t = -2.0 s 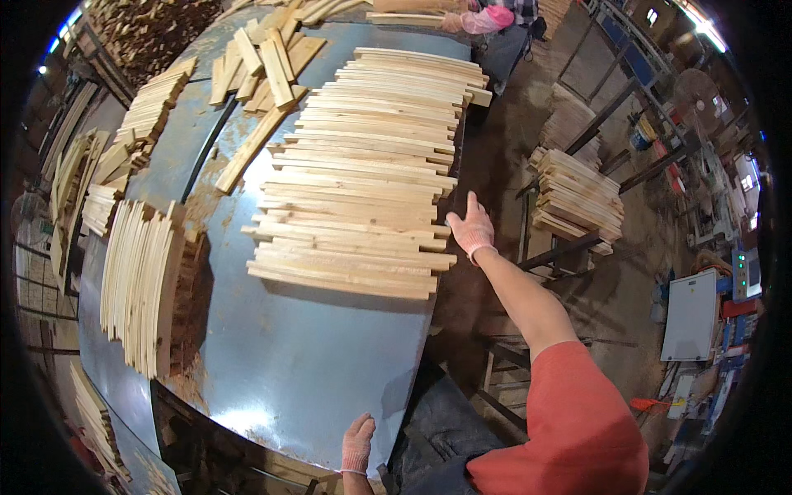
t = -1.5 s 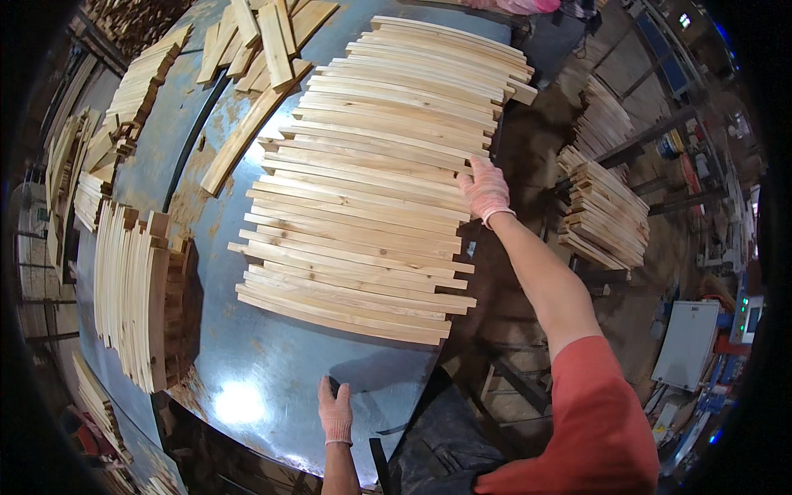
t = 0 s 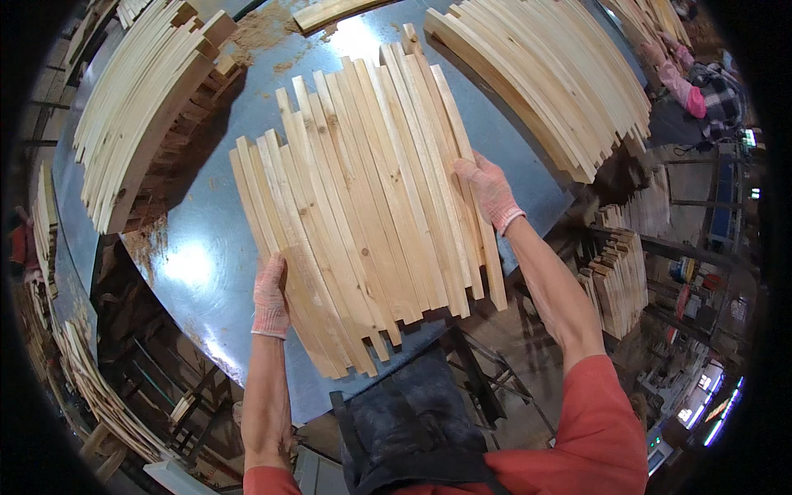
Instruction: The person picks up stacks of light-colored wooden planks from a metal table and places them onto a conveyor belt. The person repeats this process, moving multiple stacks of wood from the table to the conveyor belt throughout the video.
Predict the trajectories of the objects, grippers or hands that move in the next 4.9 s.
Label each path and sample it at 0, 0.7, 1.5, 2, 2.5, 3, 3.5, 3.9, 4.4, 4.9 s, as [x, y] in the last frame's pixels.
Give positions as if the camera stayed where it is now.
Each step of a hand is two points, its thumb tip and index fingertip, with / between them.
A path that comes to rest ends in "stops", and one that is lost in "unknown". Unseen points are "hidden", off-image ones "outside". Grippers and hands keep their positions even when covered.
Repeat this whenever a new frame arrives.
stack of light wooden planks: [369, 210] [373, 216] [322, 314] [225, 451] outside outside outside outside outside outside
left hand: [277, 257]/[285, 246] [291, 268]/[295, 264] [268, 399]/[264, 374] outside/[234, 494] outside outside outside outside stops
right hand: [458, 161]/[456, 153] [482, 181]/[471, 165] [432, 283]/[408, 263] [226, 471]/[219, 451] outside outside outside outside outside outside

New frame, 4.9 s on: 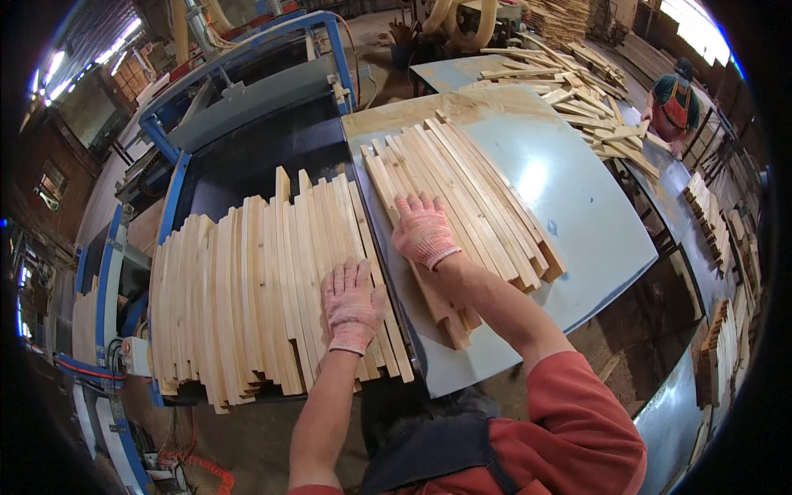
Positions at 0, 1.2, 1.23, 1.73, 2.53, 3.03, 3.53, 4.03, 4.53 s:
stack of light wooden planks: [460, 223] [451, 213] [451, 213] [451, 213] [441, 221] [447, 221] [482, 235] [467, 231] [419, 258]
left hand: [380, 289]/[361, 261] [143, 359]/[123, 352] [144, 360]/[124, 353] [197, 365]/[196, 344] [394, 292]/[374, 265] [415, 266]/[386, 243] [449, 280]/[423, 254] [453, 272]/[416, 249] [382, 287]/[359, 268]
right hand: [401, 226]/[402, 196] [402, 281]/[407, 255] [399, 283]/[407, 253] [411, 251]/[413, 224] [519, 230]/[542, 208] [509, 203]/[518, 217] [541, 215]/[541, 231] [521, 178]/[525, 200] [488, 217]/[498, 233]

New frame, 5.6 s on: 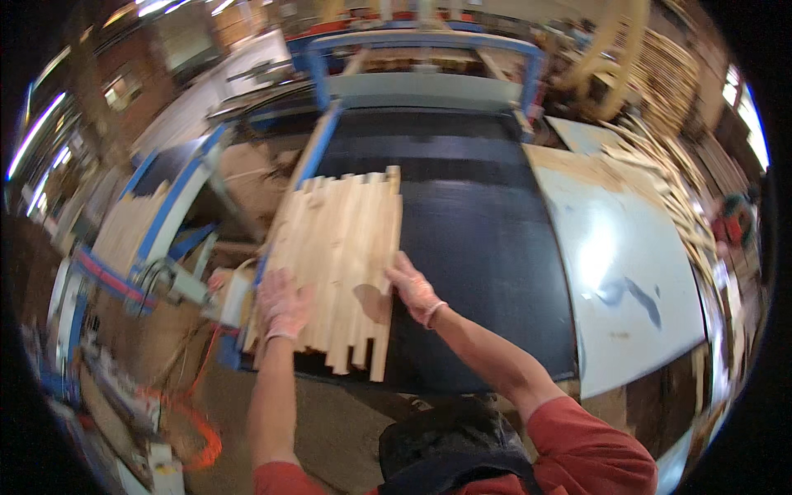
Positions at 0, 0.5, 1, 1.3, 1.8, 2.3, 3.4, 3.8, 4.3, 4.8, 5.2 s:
stack of light wooden planks: [332, 266] [428, 246] hidden hidden hidden hidden hidden hidden hidden hidden hidden
single wooden plank: hidden hidden hidden hidden [736, 319] [736, 319] [736, 319] [735, 324] [738, 328] [732, 351] [731, 350]
single wooden plank: hidden hidden hidden hidden [739, 330] [739, 330] [739, 330] [740, 335] [743, 335] [738, 354] [738, 356]
left hand: [302, 290]/[280, 274] [457, 324]/[462, 308] [605, 440]/[602, 434] [624, 429]/[619, 423] [674, 393]/[668, 389] [689, 396]/[682, 393] [734, 342]/[735, 331] [737, 339]/[738, 326] [739, 343]/[738, 334] [735, 363]/[733, 354] [736, 361]/[731, 353]
right hand: [385, 267]/[381, 257] [462, 416]/[463, 411] [559, 489]/[552, 491] outside [591, 482]/[592, 481] [619, 457]/[619, 454] [714, 380]/[706, 387] [712, 379]/[704, 386] [716, 376]/[709, 380] [732, 369]/[726, 368] [733, 367]/[729, 366]

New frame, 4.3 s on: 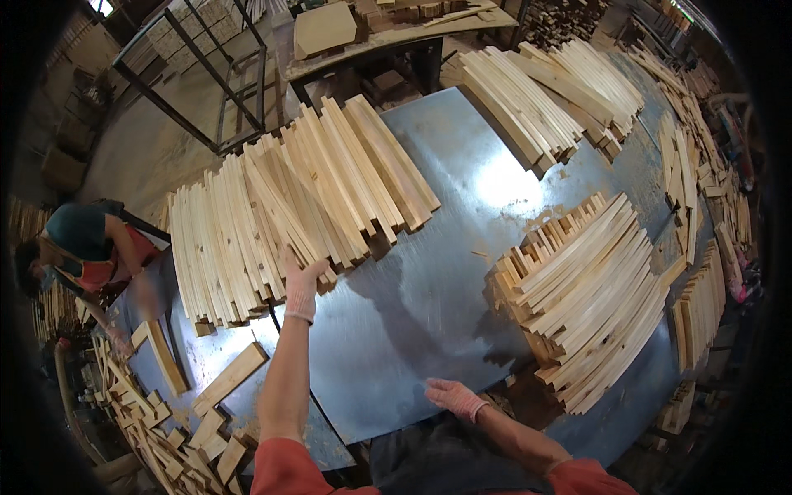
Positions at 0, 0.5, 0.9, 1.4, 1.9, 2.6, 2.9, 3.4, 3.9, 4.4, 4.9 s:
single wooden plank: [277, 217] [352, 305] [351, 317] [361, 315] [365, 307] [526, 236] [581, 266] [579, 335] [542, 324] [413, 345] [389, 390]
single wooden plank: [295, 217] [366, 306] [376, 309] [390, 308] [383, 316] [580, 314] [609, 338] [593, 344] [541, 335] [627, 273] [626, 258]
left hand: [326, 265]/[294, 246] [407, 365]/[366, 335] [402, 380]/[363, 343] [412, 376]/[376, 340] [413, 364]/[395, 340] [498, 338]/[501, 293] [565, 360]/[562, 324] [576, 359]/[576, 340] [562, 343]/[555, 335] [430, 353]/[429, 333] [372, 388]/[376, 382]
right hand: [427, 392]/[428, 385] [419, 360]/[409, 352] [418, 365]/[407, 355] [441, 361]/[428, 376] [423, 372]/[419, 394] [536, 346]/[540, 337] [583, 370]/[580, 359] [597, 407]/[571, 382] [553, 393]/[557, 352] [628, 300]/[632, 289] [636, 287]/[646, 266]

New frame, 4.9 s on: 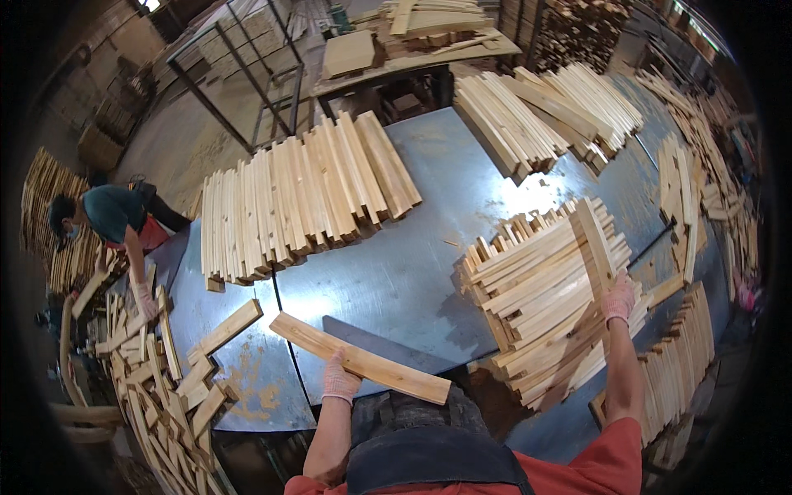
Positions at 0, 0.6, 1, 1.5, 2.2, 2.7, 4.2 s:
stack of light wooden planks: [346, 179] [346, 179] [346, 179] [327, 186] [333, 199] [359, 304] [384, 397]
single wooden plank: [359, 360] [340, 232] [337, 204] [337, 204] [347, 218] [374, 335] [410, 417]
left hand: [340, 348]/[346, 346] [318, 232]/[317, 226] [297, 274]/[287, 272] [299, 258]/[290, 255] [310, 275]/[288, 256] [339, 400]/[315, 381] [342, 424]/[342, 416]
right hand: [609, 290]/[621, 270] [432, 254]/[442, 243] [415, 200]/[431, 193] [404, 184]/[406, 191] [391, 189]/[404, 194] [440, 321]/[445, 311] [469, 373]/[464, 365]

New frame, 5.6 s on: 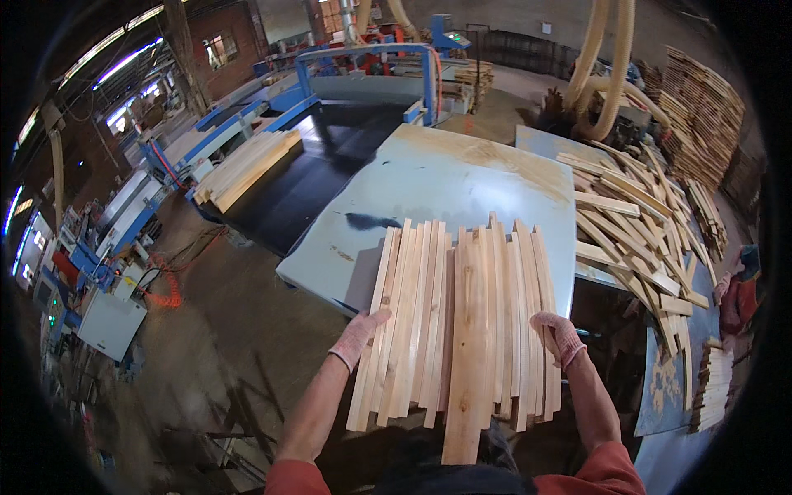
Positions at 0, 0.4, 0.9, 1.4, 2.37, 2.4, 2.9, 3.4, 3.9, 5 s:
stack of light wooden planks: [455, 322] [428, 267] [390, 211] [309, 183] [298, 178] [298, 178] [298, 178] hidden hidden hidden
single wooden plank: [470, 353] [444, 295] [396, 233] [296, 199] [277, 183] [277, 184] [316, 264] outside [226, 451] outside
left hand: [390, 313]/[388, 314] [387, 261]/[362, 247] [357, 197]/[341, 182] [279, 182]/[272, 171] [283, 163]/[293, 161] [284, 162]/[295, 160] [311, 269]/[339, 242] [348, 353]/[344, 346] [390, 377]/[385, 370] [374, 466]/[374, 458]
right hand: [541, 317]/[535, 321] [519, 268]/[513, 270] [465, 220]/[466, 222] [340, 184]/[350, 184] [305, 211]/[327, 212] [304, 214]/[328, 215] [274, 284]/[308, 285] [287, 475]/[291, 478] [231, 445]/[230, 441] [268, 484]/[267, 480]

